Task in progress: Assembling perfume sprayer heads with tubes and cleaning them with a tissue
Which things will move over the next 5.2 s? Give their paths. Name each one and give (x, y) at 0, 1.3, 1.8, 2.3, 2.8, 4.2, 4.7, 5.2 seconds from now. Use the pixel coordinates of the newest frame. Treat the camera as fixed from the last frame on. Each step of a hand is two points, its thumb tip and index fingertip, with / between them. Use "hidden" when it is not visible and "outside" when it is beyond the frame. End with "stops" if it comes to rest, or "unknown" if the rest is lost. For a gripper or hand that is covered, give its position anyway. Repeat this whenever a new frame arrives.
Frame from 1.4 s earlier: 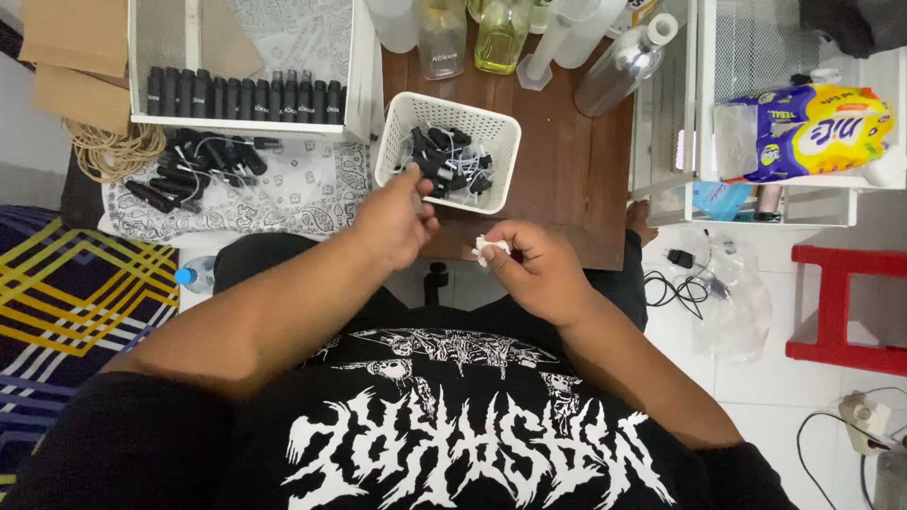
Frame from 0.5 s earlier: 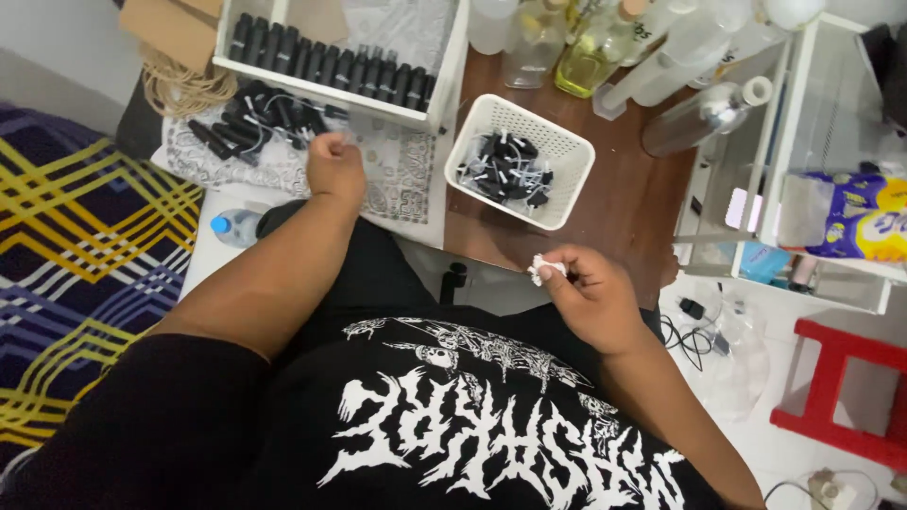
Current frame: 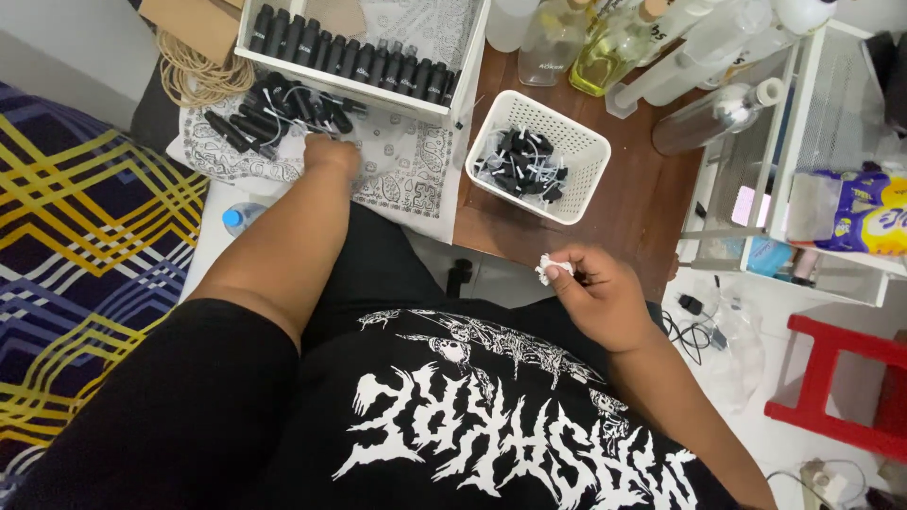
crumpled white tissue: (554, 268) (559, 288) (573, 307) (609, 322) (603, 331) (599, 310) (583, 313) (581, 309)
black sprayer head with tube: hidden (532, 220) (562, 302) (575, 308) (566, 324) (544, 270) (525, 270) (544, 291)
small clear sprayer cap: hidden (552, 234) (576, 276) (595, 309) (585, 321) hidden (535, 288) (562, 303)
left hand: (347, 147)/(327, 145) (441, 176)/(433, 203) (496, 274)/(495, 293) (530, 264)/(551, 264) (575, 353)/(558, 324) (574, 318)/(558, 282) (543, 295)/(539, 281) (568, 313)/(563, 284)
right hand: (552, 265)/(552, 256) (536, 285)/(537, 275) (578, 284)/(562, 294) (576, 316)/(588, 297) (573, 326)/(577, 318) (570, 310)/(584, 278) (587, 315)/(581, 303) (581, 315)/(580, 294)

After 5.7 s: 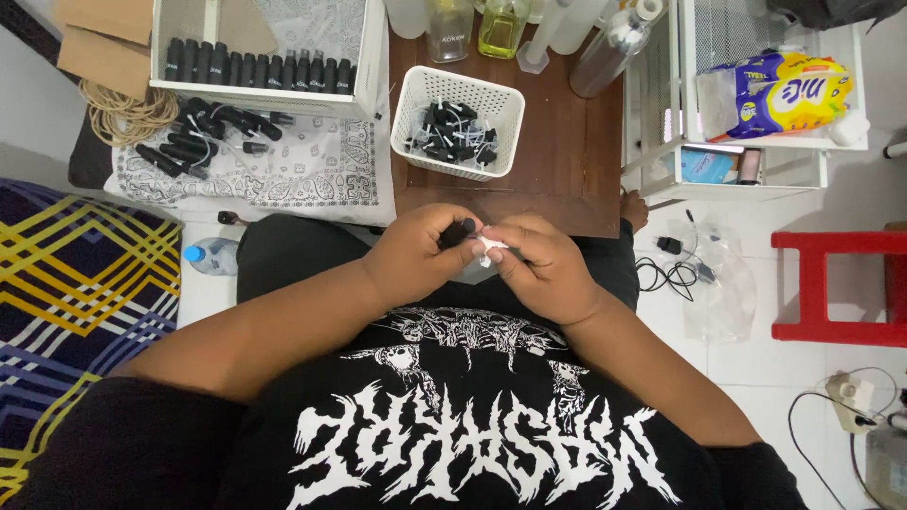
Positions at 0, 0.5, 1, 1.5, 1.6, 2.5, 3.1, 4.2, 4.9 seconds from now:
left hand: (483, 240)/(482, 224) (483, 243)/(481, 230) (486, 249)/(483, 237) (490, 247)/(480, 238) (489, 252)/(478, 243) (473, 233)/(458, 236) (474, 225)/(463, 222) (473, 238)/(467, 226) (475, 251)/(471, 232)
right hand: (490, 250)/(483, 231) (489, 253)/(486, 238) (496, 254)/(488, 249) (488, 256)/(487, 246) (489, 257)/(487, 244) (478, 257)/(473, 248) (487, 253)/(485, 238) stops

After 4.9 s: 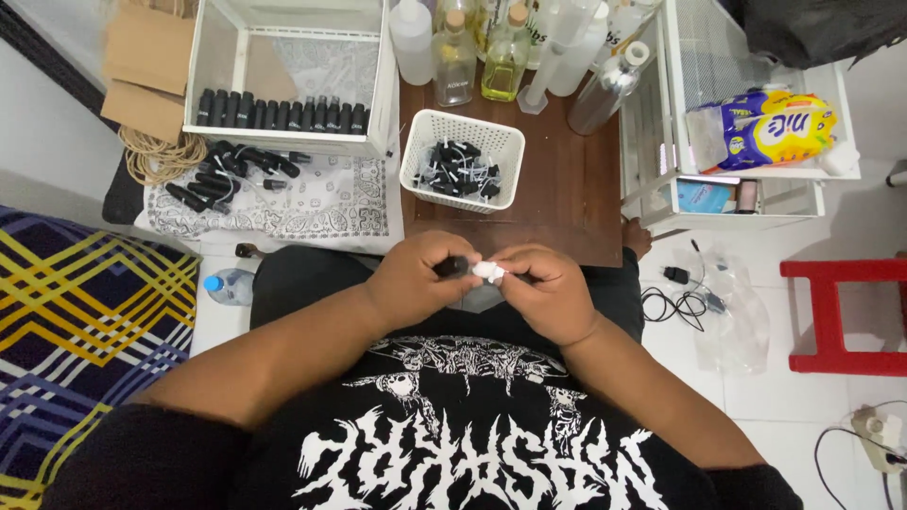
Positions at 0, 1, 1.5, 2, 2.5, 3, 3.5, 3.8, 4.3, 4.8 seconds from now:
crumpled white tissue: (488, 271) (487, 263) (490, 255) (503, 242) (533, 214) (507, 234) (497, 248) (505, 253) (503, 265) (506, 271)
black sprayer head with tube: (449, 266) (450, 256) (453, 247) (445, 151) (474, 148) (482, 221) (461, 238) (467, 246) (473, 240) (442, 209)
small clear sprayer cap: (465, 266) (470, 255) (473, 250) (466, 154) hidden hidden hidden hidden hidden hidden
left hand: (479, 278)/(476, 260) (478, 265)/(477, 251) (479, 257)/(476, 242) (469, 154)/(457, 154) (479, 154)/(483, 137) (487, 232)/(495, 203) (473, 250)/(480, 220) (475, 259)/(479, 231) (479, 246)/(482, 226) (445, 209)/(444, 190)
right hand: (494, 275)/(494, 269) (493, 268)/(494, 259) (495, 258)/(494, 247) (506, 248)/(509, 242) (537, 218)/(542, 212) (514, 232)/(504, 217) (491, 257)/(494, 221) (497, 261)/(495, 235) (487, 271)/(494, 253) (498, 277)/(500, 263)

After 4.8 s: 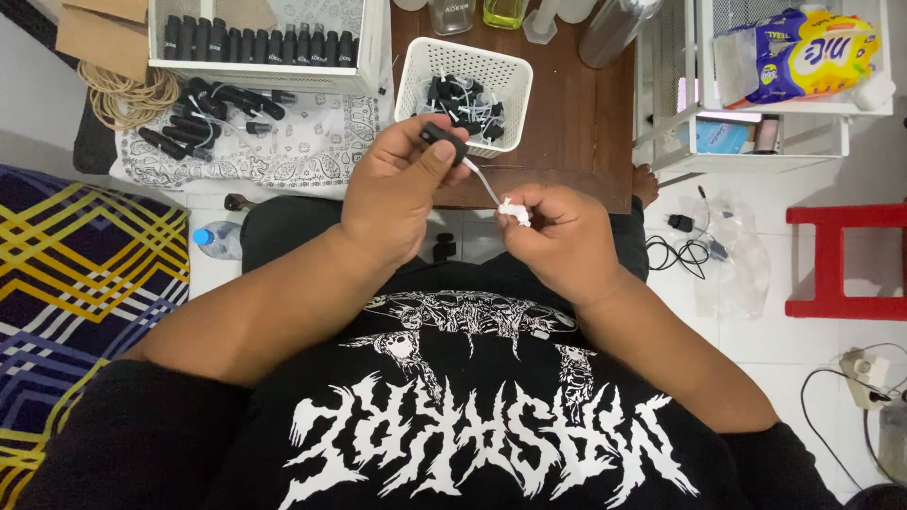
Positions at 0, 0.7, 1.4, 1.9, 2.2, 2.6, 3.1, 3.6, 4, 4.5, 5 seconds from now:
crumpled white tissue: (514, 213) (504, 223) (503, 215) (503, 216) (503, 217) (502, 216) (511, 203) (500, 206) (501, 214) (504, 197) (492, 200)
black sprayer head with tube: (444, 143) (423, 135) (372, 146) (384, 155) (389, 158) (396, 165) (438, 159) (472, 175) (450, 152) (448, 153) (463, 166)
left hand: (448, 143)/(446, 121) (426, 130)/(423, 115) (349, 125)/(370, 130) (369, 130)/(382, 135) (381, 134)/(388, 142) (391, 143)/(395, 145) (436, 151)/(446, 147) (467, 172)/(474, 165) (439, 151)/(444, 136) (443, 154)/(444, 136) (462, 163)/(473, 151)
right hand: (506, 219)/(508, 204) (492, 237)/(493, 217) (494, 230)/(492, 211) (497, 229)/(493, 211) (495, 230)/(493, 211) (495, 228)/(492, 210) (506, 209)/(500, 186) (489, 211)/(496, 192) (496, 225)/(500, 205) (497, 205)/(504, 190) (474, 210)/(475, 199)

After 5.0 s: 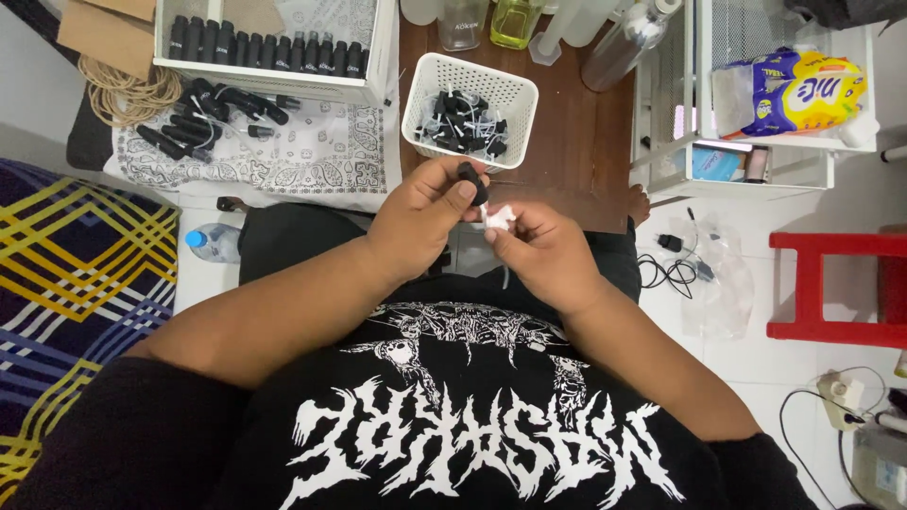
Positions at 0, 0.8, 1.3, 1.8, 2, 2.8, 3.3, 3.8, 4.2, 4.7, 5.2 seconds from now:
crumpled white tissue: (499, 218) (483, 228) (496, 176) (493, 139) (491, 157) (506, 204) (570, 179) (568, 203) (570, 207) stops
black sprayer head with tube: (472, 184) (465, 174) (417, 132) (451, 156) (468, 165) (482, 208) (466, 162) hidden hidden hidden hidden
left hand: (471, 182)/(482, 170) (461, 161)/(481, 162) (407, 118)/(429, 116) (443, 141)/(445, 131) (467, 153)/(466, 141) (478, 181)/(469, 213) (465, 149)/(472, 174) (398, 129)/(405, 131) (289, 172)/(269, 160) (261, 145)/(252, 132) (283, 150)/(272, 141)
right hand: (481, 227)/(481, 216) (481, 234)/(481, 242) (490, 184)/(490, 197) (488, 145)/(492, 144) (495, 168)/(489, 151) (511, 206)/(502, 197) (568, 182)/(567, 181) (564, 202)/(562, 204) (569, 206)/(570, 207) (575, 207)/(577, 210) (577, 206)/(579, 209)

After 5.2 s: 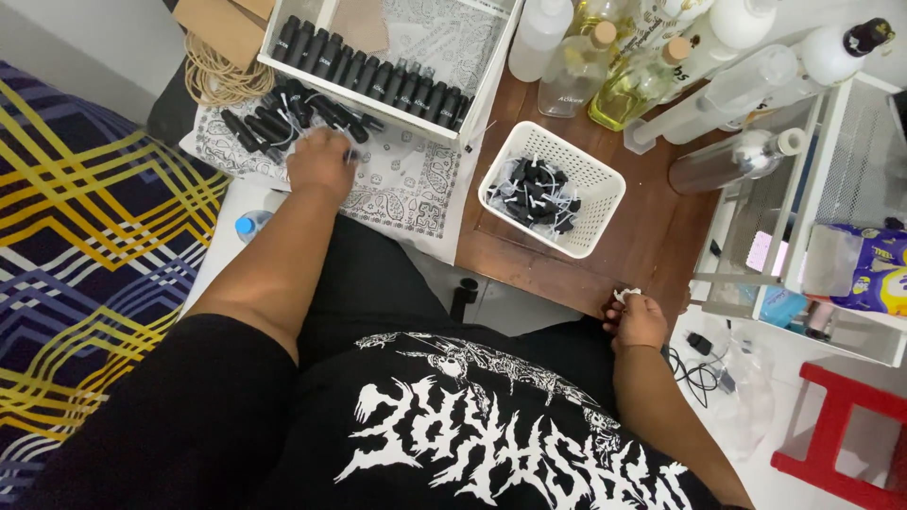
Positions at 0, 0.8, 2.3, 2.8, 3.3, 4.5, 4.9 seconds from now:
crumpled white tissue: (626, 295) (625, 296) hidden (624, 301) (627, 305) (575, 379) (577, 372)
small clear sprayer cap: (351, 156) hidden hidden hidden hidden (547, 347) (551, 349)
left hand: (355, 162)/(347, 149) (402, 168)/(398, 172) outside/(751, 469) unknown
right hand: (627, 294)/(629, 298) (628, 297)/(628, 300) (622, 356)/(662, 331) (617, 302)/(618, 304) (622, 303)/(625, 298) (571, 383)/(578, 360) (573, 382)/(595, 369)

